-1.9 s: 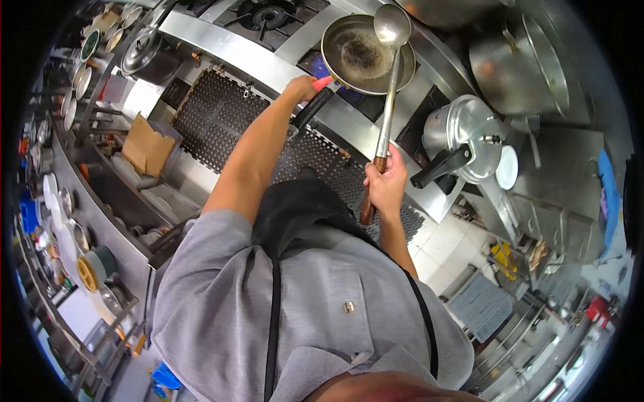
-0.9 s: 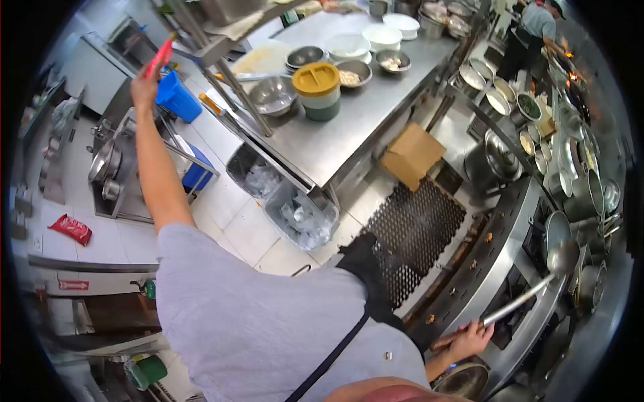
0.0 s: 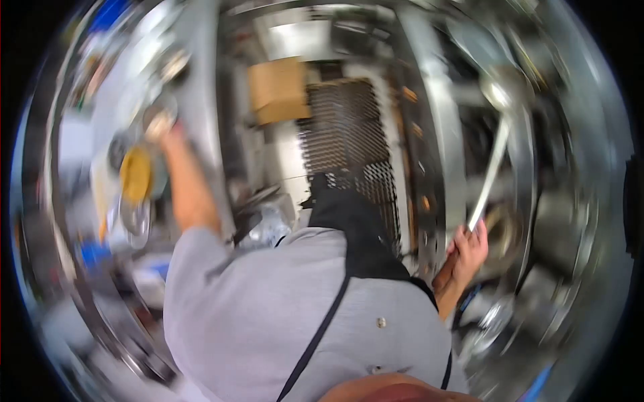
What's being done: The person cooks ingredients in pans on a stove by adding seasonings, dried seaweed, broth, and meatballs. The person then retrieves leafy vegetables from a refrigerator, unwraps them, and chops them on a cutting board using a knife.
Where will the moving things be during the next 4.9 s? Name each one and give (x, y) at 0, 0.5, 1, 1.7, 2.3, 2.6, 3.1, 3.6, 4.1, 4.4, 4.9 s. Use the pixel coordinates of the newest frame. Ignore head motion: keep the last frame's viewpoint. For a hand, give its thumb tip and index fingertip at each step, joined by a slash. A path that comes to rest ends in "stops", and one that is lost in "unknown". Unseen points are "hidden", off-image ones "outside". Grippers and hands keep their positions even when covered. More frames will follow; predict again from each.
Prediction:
long steel ladle with wooden handle: (491, 173) (489, 312) (474, 330) (480, 318) (492, 255) (423, 157) (377, 76) (351, 5) outside outside outside
small steel bowl: (159, 121) (487, 198) (522, 261) (539, 245) (313, 141) (136, 141) (115, 105) hidden hidden hidden hidden
pale raw meat pieces: (158, 126) (479, 179) (508, 249) (495, 246) (495, 246) (495, 246) hidden hidden hidden hidden hidden
left hand: (157, 122)/(157, 116) (468, 180)/(468, 174) (517, 248)/(521, 250) (537, 227)/(539, 222) (289, 142)/(285, 143) (142, 154)/(141, 158) (184, 67)/(176, 66) (358, 6)/(351, 6) outside outside outside
right hand: (459, 230)/(475, 214) (462, 325)/(477, 317) (444, 347)/(457, 340) (442, 339)/(459, 335) (464, 302)/(477, 281) (436, 225)/(437, 197) (406, 103)/(397, 92) outside outside outside outside

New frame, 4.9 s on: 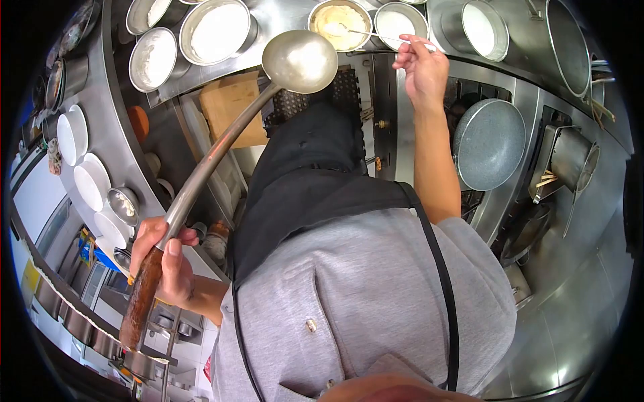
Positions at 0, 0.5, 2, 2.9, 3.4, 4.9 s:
long steel ladle with wooden handle: (208, 164) (210, 169) (241, 133) (283, 111) (265, 102) (222, 89)
small metal spoon: (380, 35) (352, 32) (431, 40) (422, 41) (441, 45) outside
left hand: (173, 244)/(158, 221) (175, 257)/(160, 231) (177, 231)/(160, 200) (213, 192)/(203, 158) (200, 185)/(188, 150) (168, 193)/(148, 162)
right hand: (413, 40)/(403, 38) (357, 40)/(354, 37) (441, 41)/(432, 39) (435, 48)/(427, 46) (473, 65)/(461, 58) outside

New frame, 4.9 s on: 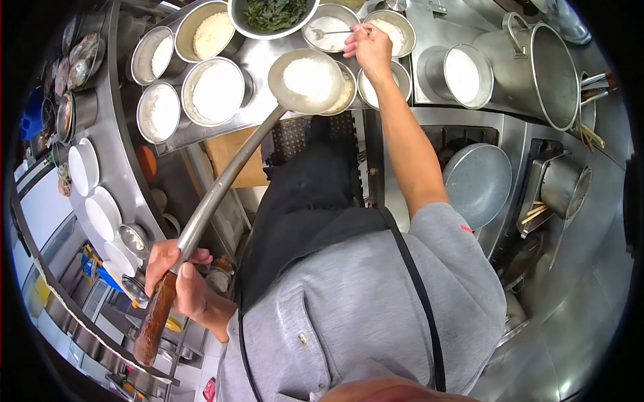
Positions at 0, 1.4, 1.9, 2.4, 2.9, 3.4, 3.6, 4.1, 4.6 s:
long steel ladle with wooden handle: (219, 188) (398, 338) (385, 347) (390, 358) (386, 362) (391, 343) (393, 335) hidden hidden
round orange lid: (147, 163) (147, 163) (147, 163) (147, 163) (147, 163) (147, 163) (147, 163) (147, 163) (174, 197)
left hand: (187, 268)/(171, 247) (360, 343)/(374, 343) (339, 299)/(342, 291) (325, 291)/(322, 286) (292, 272)/(291, 270) (249, 262)/(247, 263) (228, 256)/(229, 254) (175, 244)/(173, 247) (172, 246)/(170, 250)
right hand: (355, 27)/(350, 30) (375, 350)/(371, 333) (379, 344)/(378, 344) (386, 362)/(388, 359) (379, 361)/(380, 359) (386, 335)/(385, 335) (394, 335)/(393, 333) (200, 207)/(200, 203) (163, 156)/(159, 155)

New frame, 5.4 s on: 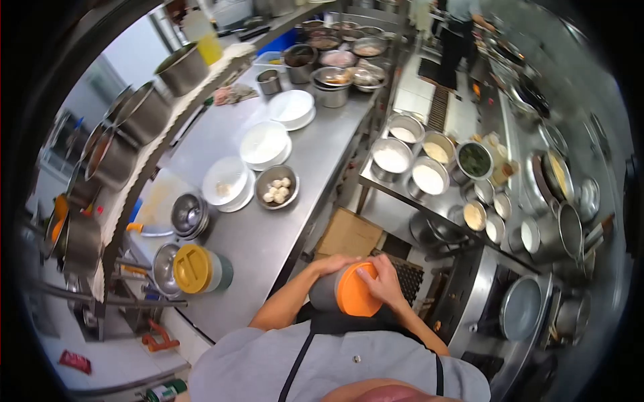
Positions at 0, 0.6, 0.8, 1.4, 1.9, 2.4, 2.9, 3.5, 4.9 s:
translucent plastic seaweed tub: (332, 291) (352, 281) (352, 277) (351, 275) (349, 275) (354, 277) (367, 284) hidden (368, 269)
round orange lid: (359, 289) (381, 265) (385, 263) (379, 270) (378, 253) (379, 256) (397, 274) hidden (387, 268)
piece of dried seaweed: hidden hidden hidden (366, 251) (364, 275) (387, 274) (409, 282) outside hidden
left hand: (357, 256)/(361, 259) (357, 251)/(363, 260) (358, 250)/(364, 259) (353, 244)/(361, 246) (353, 247)/(364, 252) (360, 249)/(368, 256) (381, 248)/(386, 266) unknown
right hand: (360, 270)/(368, 262) (376, 253)/(382, 244) (338, 285)/(341, 277) (374, 252)/(369, 243) (363, 275)/(358, 262) (393, 270)/(387, 258) (413, 288)/(420, 270) outside (391, 267)/(389, 263)

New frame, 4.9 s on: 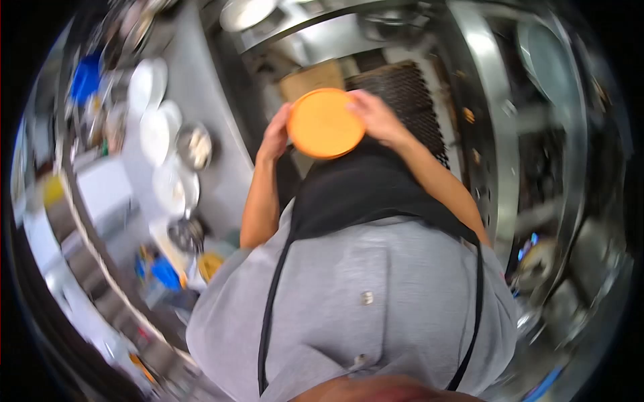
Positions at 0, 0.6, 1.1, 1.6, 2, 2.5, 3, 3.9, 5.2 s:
small steel bowl: (195, 147) (195, 147) (195, 147) (195, 147) (195, 147) (263, 89) (576, 67) (269, 193) hidden
white meatballs: (200, 148) (200, 148) (200, 148) (200, 148) (200, 148) (261, 91) (551, 57) (540, 62) (540, 62)
translucent plastic seaweed tub: (324, 129) (260, 100) hidden hidden hidden hidden hidden hidden hidden
round orange lid: (326, 123) (245, 103) (238, 97) (230, 92) hidden hidden hidden hidden hidden
left hand: (285, 110)/(297, 108) (255, 114)/(260, 115) (308, 110)/(312, 111) (344, 176)/(335, 164) (202, 183)/(220, 173) (255, 108)/(257, 103) (570, 71)/(566, 60) (280, 207)/(280, 205) (528, 91)/(521, 79)
right hand: (345, 105)/(341, 101) (390, 121)/(390, 119) (422, 148)/(421, 151) (404, 219)/(405, 208) (432, 231)/(431, 221) (469, 259)/(471, 247) (452, 322)/(466, 306) (449, 252)/(445, 244) (513, 291)/(514, 287)

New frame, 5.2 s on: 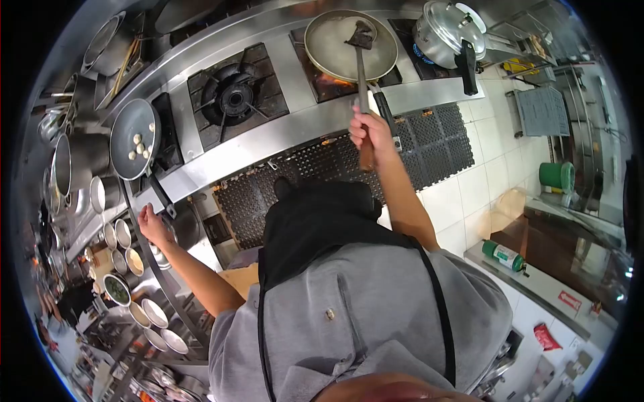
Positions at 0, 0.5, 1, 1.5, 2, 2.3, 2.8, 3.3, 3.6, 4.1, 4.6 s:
long steel ladle with wooden handle: (362, 92) (397, 96) (361, 100) (372, 106) (387, 95) (380, 86) (392, 107) outside hidden outside hidden
white meatballs: (139, 147) (141, 146) (141, 145) (142, 146) (141, 146) (141, 145) (134, 148) (192, 72) (255, 35) (282, 20) (308, 3)
gray nonstick frying pan: (134, 139) (135, 139) (135, 138) (135, 138) (135, 138) (135, 138) (128, 137) (190, 56) (257, 18) (288, 4) outside
left hand: (147, 204)/(146, 205) (155, 180)/(165, 179) (154, 180)/(163, 179) (155, 179)/(162, 178) (156, 177)/(159, 181) (156, 177)/(158, 180) (156, 192)/(155, 196) (206, 157)/(201, 156) (265, 114)/(258, 115) (294, 89)/(286, 88) (306, 59)/(299, 63)
right hand: (359, 114)/(357, 110) (379, 142)/(387, 130) (352, 123)/(344, 116) (358, 135)/(362, 133) (377, 118)/(379, 110) (394, 96)/(390, 99) (394, 161)/(401, 135) outside unknown

